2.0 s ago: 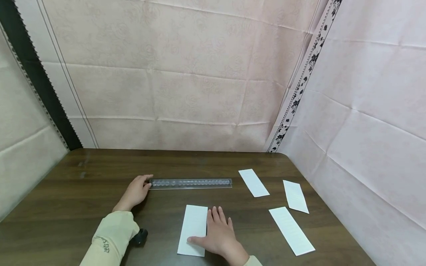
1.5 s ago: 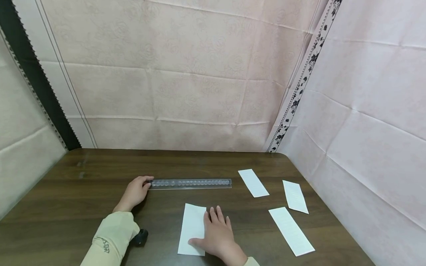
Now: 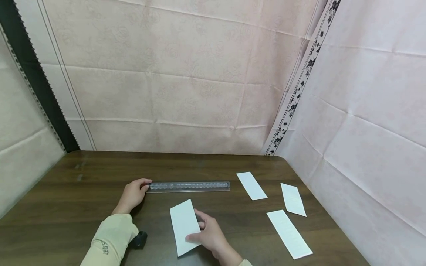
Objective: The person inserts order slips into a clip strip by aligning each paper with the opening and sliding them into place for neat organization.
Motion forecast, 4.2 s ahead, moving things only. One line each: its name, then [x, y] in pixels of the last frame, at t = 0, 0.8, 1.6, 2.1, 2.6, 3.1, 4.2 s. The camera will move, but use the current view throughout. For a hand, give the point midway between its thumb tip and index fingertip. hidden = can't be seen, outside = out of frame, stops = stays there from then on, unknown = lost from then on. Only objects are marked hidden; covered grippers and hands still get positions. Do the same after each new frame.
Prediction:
white paper order slip: [186, 227] [184, 217] [181, 214] [177, 213] [175, 211] [173, 209] [168, 207]
right hand: [188, 225] [185, 221] [182, 219] [180, 218] [178, 215] [175, 214] [171, 212]

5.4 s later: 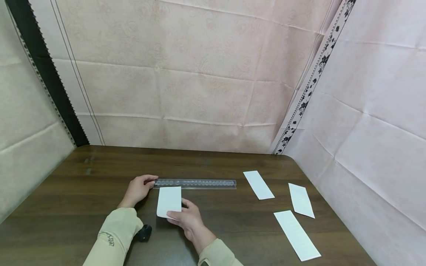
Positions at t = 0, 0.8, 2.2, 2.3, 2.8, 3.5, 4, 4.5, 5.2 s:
white paper order slip: [169, 202] [164, 203] [157, 198] [157, 198] [158, 196] [160, 196] [162, 195] [165, 195] [168, 194]
right hand: [172, 206] [166, 206] [159, 201] [159, 201] [161, 199] [160, 200] [162, 199] [164, 199] [168, 199]

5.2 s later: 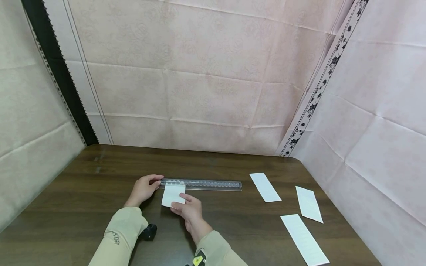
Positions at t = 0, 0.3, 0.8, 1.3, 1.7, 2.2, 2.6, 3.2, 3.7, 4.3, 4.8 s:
white paper order slip: [174, 194] [175, 194] [178, 194] [178, 193] [180, 194] [183, 194] [185, 194] [188, 194] [191, 193] [194, 194] [197, 194]
right hand: [174, 199] [175, 199] [177, 200] [178, 199] [180, 199] [183, 199] [186, 199] [189, 199] [192, 200] [195, 200] [197, 200]

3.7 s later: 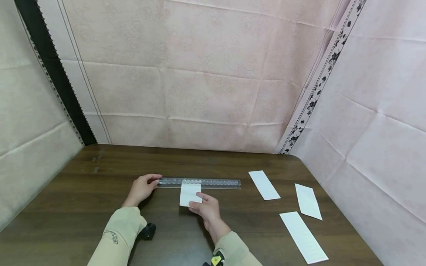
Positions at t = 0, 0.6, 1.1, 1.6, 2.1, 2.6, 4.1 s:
white paper order slip: [190, 193] [193, 193] [196, 193] [197, 193] [199, 193] [202, 193] [211, 193]
right hand: [191, 199] [194, 199] [196, 199] [198, 199] [201, 199] [203, 199] [212, 199]

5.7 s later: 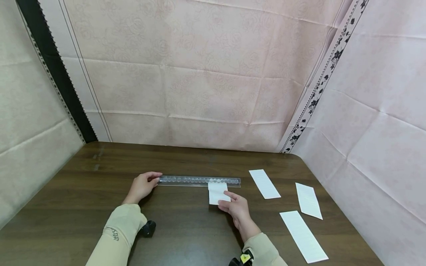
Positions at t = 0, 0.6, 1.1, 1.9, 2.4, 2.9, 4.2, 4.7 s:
white paper order slip: [218, 192] [223, 192] [226, 192] [230, 192] [232, 193] [232, 194] [233, 198] [233, 198]
right hand: [220, 197] [224, 197] [227, 197] [231, 198] [233, 198] [234, 198] [249, 197] [259, 194]

